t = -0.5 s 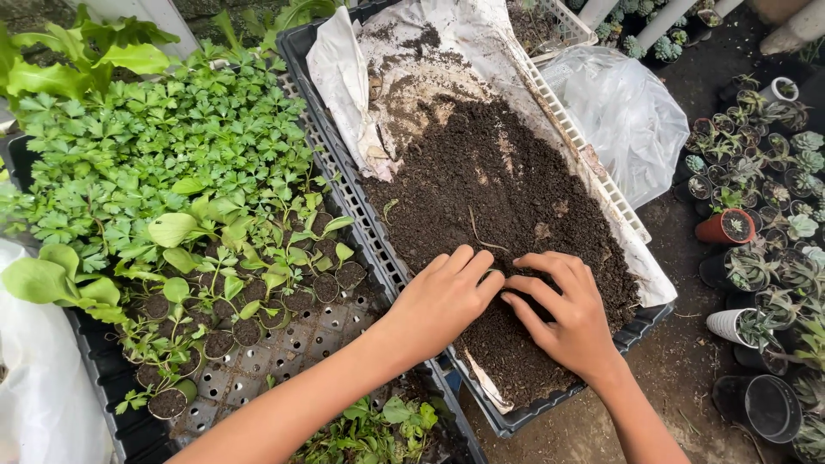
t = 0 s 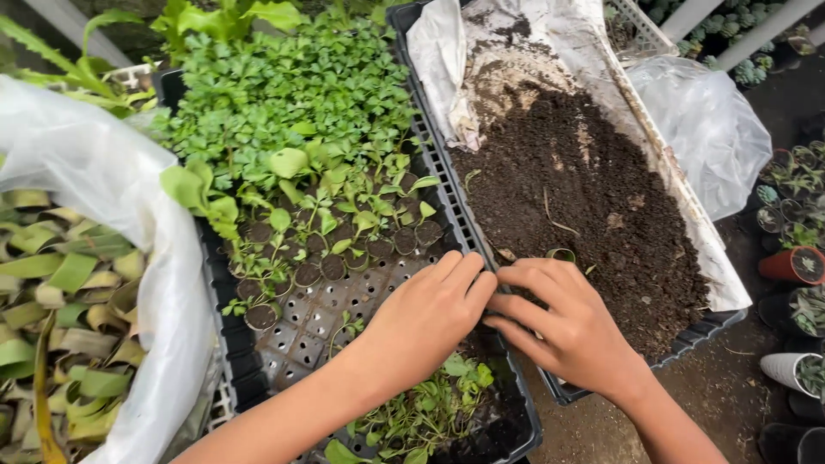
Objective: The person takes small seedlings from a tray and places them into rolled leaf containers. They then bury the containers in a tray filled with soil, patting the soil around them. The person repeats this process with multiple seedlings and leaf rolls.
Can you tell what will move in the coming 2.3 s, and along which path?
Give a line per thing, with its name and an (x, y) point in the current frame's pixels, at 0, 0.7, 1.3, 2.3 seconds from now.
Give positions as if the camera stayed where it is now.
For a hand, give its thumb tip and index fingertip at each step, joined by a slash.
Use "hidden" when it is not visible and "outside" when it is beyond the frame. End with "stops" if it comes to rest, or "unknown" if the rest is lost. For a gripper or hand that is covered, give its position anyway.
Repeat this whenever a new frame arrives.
left hand: (458, 301)/(473, 303) (312, 373)/(343, 346) (306, 350)/(316, 343) (282, 399)/(291, 386)
right hand: (492, 322)/(493, 302) (363, 370)/(369, 356) (354, 343)/(340, 323) (316, 409)/(321, 385)

